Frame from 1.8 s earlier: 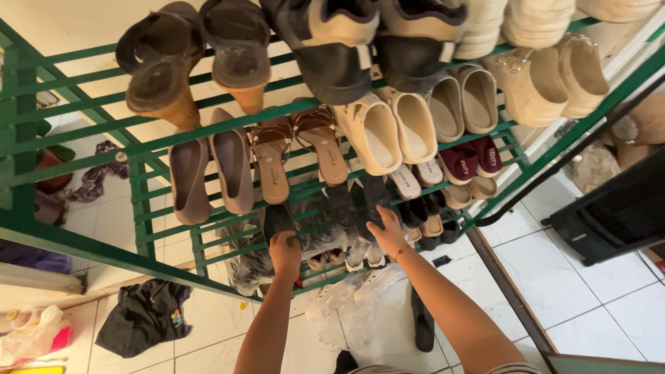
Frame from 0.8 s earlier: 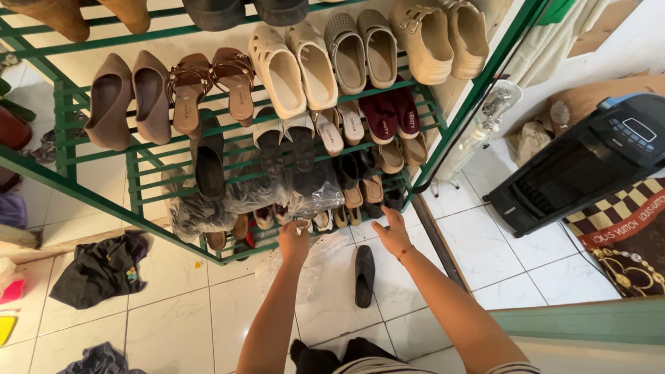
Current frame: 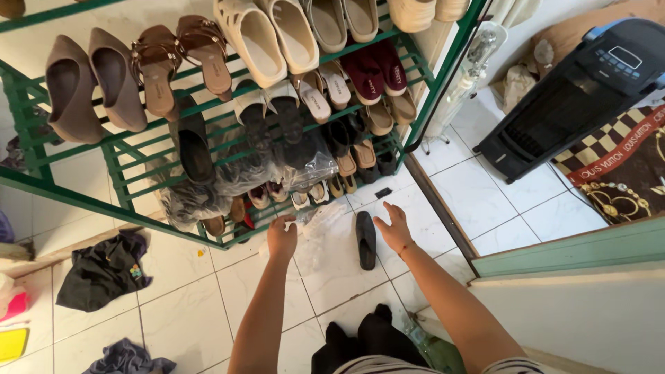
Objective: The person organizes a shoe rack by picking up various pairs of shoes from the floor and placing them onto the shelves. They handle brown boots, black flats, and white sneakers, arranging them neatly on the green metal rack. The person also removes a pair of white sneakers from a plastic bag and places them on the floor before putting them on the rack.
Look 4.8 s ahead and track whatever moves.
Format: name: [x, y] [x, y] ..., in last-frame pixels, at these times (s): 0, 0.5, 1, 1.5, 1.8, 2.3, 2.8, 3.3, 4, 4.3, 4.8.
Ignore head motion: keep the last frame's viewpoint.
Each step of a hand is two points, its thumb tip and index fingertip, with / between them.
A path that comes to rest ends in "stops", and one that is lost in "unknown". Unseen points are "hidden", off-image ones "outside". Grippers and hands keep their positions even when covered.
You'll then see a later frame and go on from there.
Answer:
black flat mule shoe: [366, 240] [366, 240] [366, 240] [366, 240] [356, 242] [353, 243] [349, 233] [367, 222] [343, 210] [322, 214] [295, 193]
left hand: [293, 226]/[293, 220] [313, 239]/[313, 233] [316, 239]/[317, 235] [313, 241]/[314, 238] [314, 244]/[314, 241] [326, 252]/[325, 249] [345, 261]/[339, 256] [357, 262]/[353, 256] [339, 257]/[329, 244] [321, 257]/[311, 245] [299, 242]/[291, 229]
right hand: [374, 219]/[384, 202] [381, 231]/[389, 216] [372, 233]/[379, 221] [365, 249]/[371, 234] [361, 255]/[377, 242] [367, 257]/[371, 248] [360, 253]/[364, 241] [375, 249]/[383, 230] [355, 232]/[361, 208] [341, 232]/[345, 207] [316, 219]/[321, 193]

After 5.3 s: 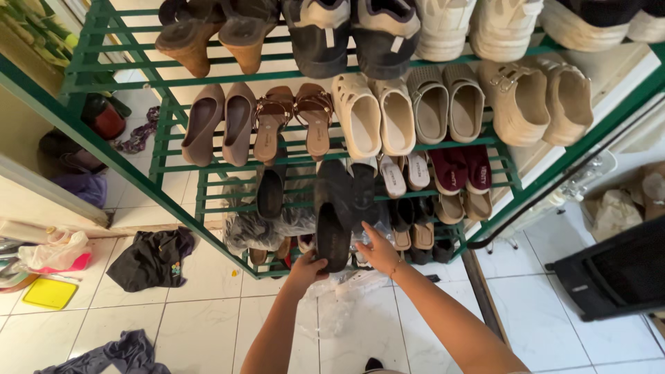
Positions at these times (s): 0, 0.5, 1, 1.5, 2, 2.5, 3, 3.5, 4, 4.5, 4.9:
black flat mule shoe: [334, 215] [302, 202] [295, 193] [299, 188] [298, 187] stops
left hand: [325, 260]/[320, 249] [299, 236]/[298, 230] [293, 218]/[294, 215] [300, 207]/[299, 208] [300, 212]/[303, 210] [308, 217]/[309, 217] [320, 231]/[323, 228] [345, 252]/[347, 247] [353, 283]/[353, 277] [334, 287]/[334, 282] [330, 283]/[330, 280]
right hand: [358, 246]/[364, 223] [354, 230]/[364, 202] [347, 219]/[361, 195] [347, 216]/[362, 195] [347, 220]/[362, 199] [373, 242]/[391, 223] [395, 260]/[415, 245] [429, 278]/[448, 258] [438, 302]/[454, 280] [410, 304]/[422, 283] [384, 297]/[394, 280]

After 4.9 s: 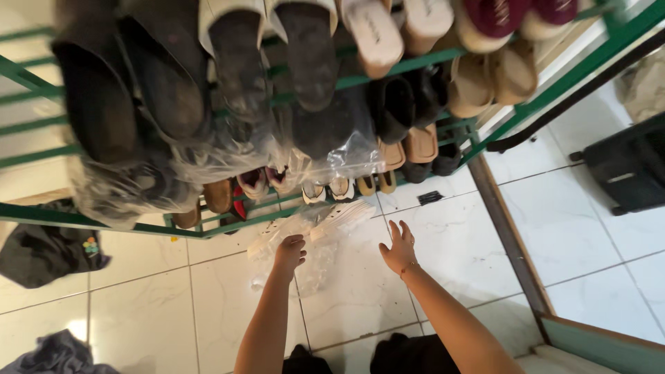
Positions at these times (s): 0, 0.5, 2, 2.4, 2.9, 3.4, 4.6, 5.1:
white lace-up sneaker: [341, 220] [341, 220] [340, 252] [367, 235] [346, 240] [343, 254] [345, 240] [347, 241]
clear plastic bag: [310, 260] [310, 260] [296, 262] [327, 237] [315, 232] [311, 241] [333, 223] [343, 232]
left hand: [303, 242]/[303, 237] [296, 226]/[283, 210] [304, 241]/[302, 237] [320, 220]/[316, 213] [299, 240]/[307, 236] [297, 250]/[301, 249] [327, 253]/[328, 252] [334, 258]/[334, 253]
right hand: [381, 247]/[392, 222] [358, 231]/[366, 211] [357, 259]/[362, 251] [368, 226]/[377, 230] [344, 258]/[353, 258] [369, 254]/[382, 242] [356, 231]/[362, 235] [362, 261]/[368, 256]

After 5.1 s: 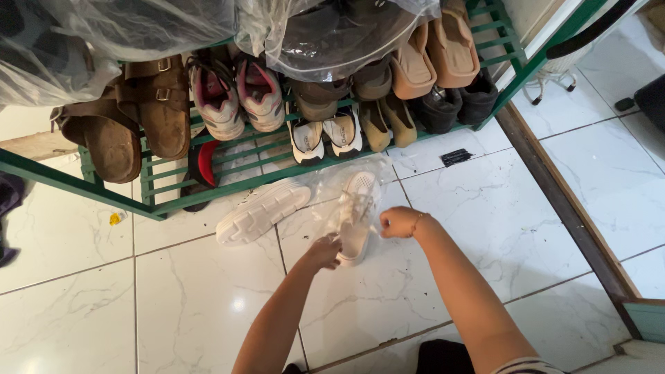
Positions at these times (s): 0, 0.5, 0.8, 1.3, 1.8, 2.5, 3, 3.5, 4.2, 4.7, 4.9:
white lace-up sneaker: [355, 216] [354, 218] [362, 211] [366, 200] [366, 200] [366, 200] [366, 200] [366, 200] [366, 200] [357, 188] [356, 188]
white lace-up sneaker: [263, 211] [263, 211] [263, 211] [263, 211] [276, 214] [269, 248] [270, 226] [268, 227] [323, 294] [306, 252] [299, 239]
clear plastic bag: [353, 197] [348, 208] [346, 208] [357, 214] [357, 214] [357, 214] [357, 214] [357, 214] [347, 200] [345, 195] [345, 193]
left hand: [340, 239]/[339, 234] [313, 243]/[300, 223] [313, 241]/[314, 237] [248, 232]/[224, 200] [274, 248]/[265, 223] [274, 239]/[257, 235] [274, 237]/[250, 215] [258, 245]/[251, 245] [291, 283]/[306, 274] [277, 259]/[282, 249] [271, 254]/[275, 239]
right hand: [381, 238]/[388, 231] [350, 297]/[352, 262] [373, 257]/[366, 246] [401, 271]/[416, 273] [440, 245]/[438, 244] [413, 204]/[424, 196] [405, 206]/[410, 191] [381, 242]/[384, 196] [361, 216]/[366, 216] [342, 220]/[342, 199] [338, 225]/[344, 190]

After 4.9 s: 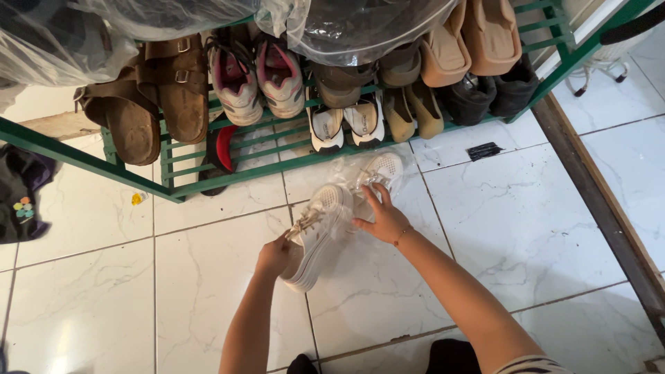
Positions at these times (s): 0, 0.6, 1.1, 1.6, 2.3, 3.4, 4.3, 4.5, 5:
white lace-up sneaker: [375, 185] [359, 195] [359, 195] [359, 195] [374, 197] [390, 198] stops
white lace-up sneaker: [315, 235] [301, 215] [298, 211] [297, 209] [315, 217] [350, 208] [350, 208] [350, 208] [356, 200]
clear plastic bag: [364, 189] [354, 189] [349, 194] [347, 197] [356, 199] [367, 204] [369, 203] [370, 201] [376, 196]
left hand: [285, 246]/[289, 232] [275, 236]/[272, 222] [277, 235]/[269, 218] [273, 234]/[269, 217] [293, 236]/[293, 222] [323, 243]/[309, 229] [331, 254]/[320, 235] [339, 252]/[320, 217] [341, 237]/[336, 220]
right hand: [355, 222]/[363, 187] [351, 246]/[346, 229] [354, 259]/[344, 229] [329, 278]/[315, 244] [365, 243]/[363, 239] [365, 248]/[369, 217] [388, 245]/[410, 223] [391, 244]/[398, 230] [394, 234]/[396, 235]

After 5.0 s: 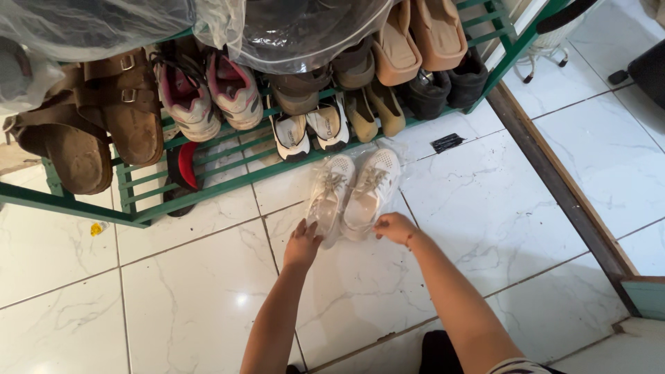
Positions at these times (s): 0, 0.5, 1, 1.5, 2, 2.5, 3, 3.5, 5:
white lace-up sneaker: [370, 192] [379, 194] [380, 203] [383, 193] [364, 211] [357, 209] [361, 200] stops
white lace-up sneaker: [329, 198] [337, 205] [336, 200] [339, 185] [326, 225] [322, 239] [326, 224] [320, 210] [319, 204]
clear plastic bag: [352, 194] [359, 186] [361, 187] [357, 179] [345, 206] [339, 220] [342, 212] stops
left hand: [321, 238]/[316, 222] [325, 195]/[321, 196] [301, 173]/[303, 180] [288, 162]/[297, 168] [320, 218]/[306, 232] [317, 289]/[300, 250] [331, 287]/[320, 240] [324, 266]/[318, 242] [314, 256]/[306, 247]
right hand: [374, 230]/[376, 231] [413, 174]/[413, 176] [415, 162]/[417, 150] [392, 183]/[433, 140] [386, 222]/[391, 214] [373, 270]/[385, 231] [365, 251]/[384, 222] [377, 243]/[386, 247] [383, 260]/[383, 262]

